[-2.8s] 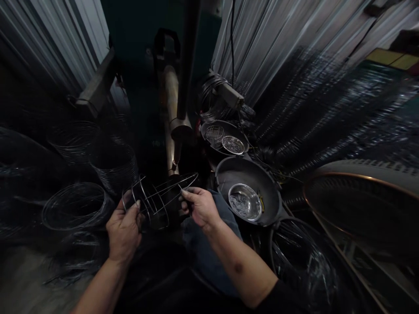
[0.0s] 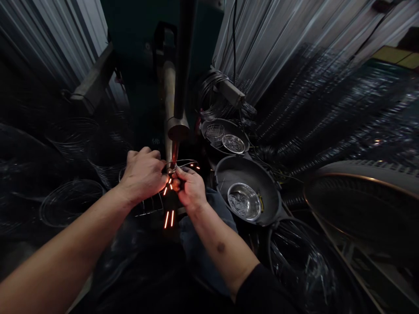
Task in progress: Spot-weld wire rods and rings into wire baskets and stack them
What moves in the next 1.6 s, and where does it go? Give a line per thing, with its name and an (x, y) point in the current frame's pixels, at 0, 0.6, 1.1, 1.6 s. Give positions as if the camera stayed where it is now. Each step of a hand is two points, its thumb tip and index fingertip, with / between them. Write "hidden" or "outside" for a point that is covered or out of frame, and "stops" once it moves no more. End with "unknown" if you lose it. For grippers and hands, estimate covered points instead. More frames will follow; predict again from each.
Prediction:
left hand: (165, 173)/(162, 173) (165, 166)/(161, 164) (164, 167)/(158, 167) (163, 175)/(156, 177)
right hand: (175, 167)/(179, 170) (168, 187)/(171, 183) (165, 192)/(167, 187) (173, 207)/(173, 198)

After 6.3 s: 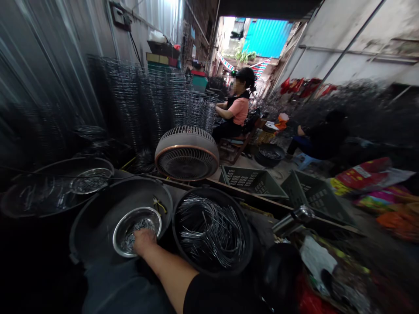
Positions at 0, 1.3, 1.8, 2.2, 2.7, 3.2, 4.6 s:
right hand: (136, 246)/(136, 241) (115, 293)/(109, 287) unknown

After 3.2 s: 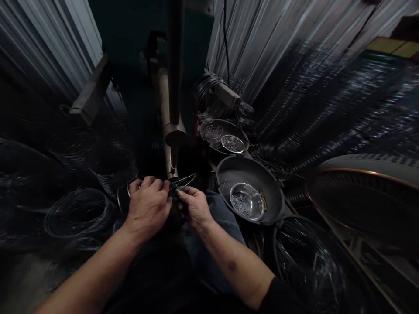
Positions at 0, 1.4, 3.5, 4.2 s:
round wire basket with handle: (147, 201) (145, 191) hidden hidden
small metal clip: (175, 188) (174, 175) hidden hidden
left hand: (169, 195)/(168, 183) (169, 178)/(166, 179) unknown
right hand: (177, 191)/(178, 192) (176, 180)/(176, 179) (166, 270)/(169, 265) (174, 264)/(178, 255)

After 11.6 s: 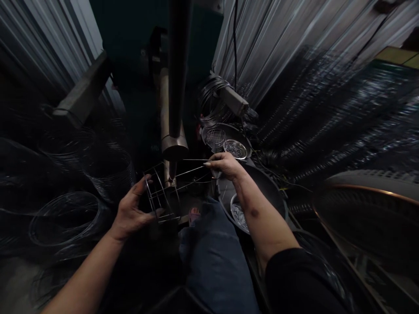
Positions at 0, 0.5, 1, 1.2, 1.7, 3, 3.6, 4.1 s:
round wire basket frame: (162, 193) (160, 195) (158, 193) (157, 191) (157, 188) (161, 188) (162, 189) (156, 251)
bent wire rod handle: (191, 167) (200, 172) (194, 171) (192, 170) (191, 168) (190, 163) (190, 165) (184, 201)
left hand: (161, 209)/(147, 176) (160, 211)/(145, 177) (159, 210)/(142, 176) (158, 208)/(142, 175) (158, 204)/(142, 170) (161, 200)/(147, 170) (162, 200)/(149, 169) unknown
right hand: (204, 164)/(208, 165) (226, 164)/(227, 161) (210, 174)/(213, 173) (207, 171)/(210, 170) (204, 168)/(208, 168) (205, 163)/(208, 161) (204, 163)/(207, 163) (169, 301)/(168, 278)

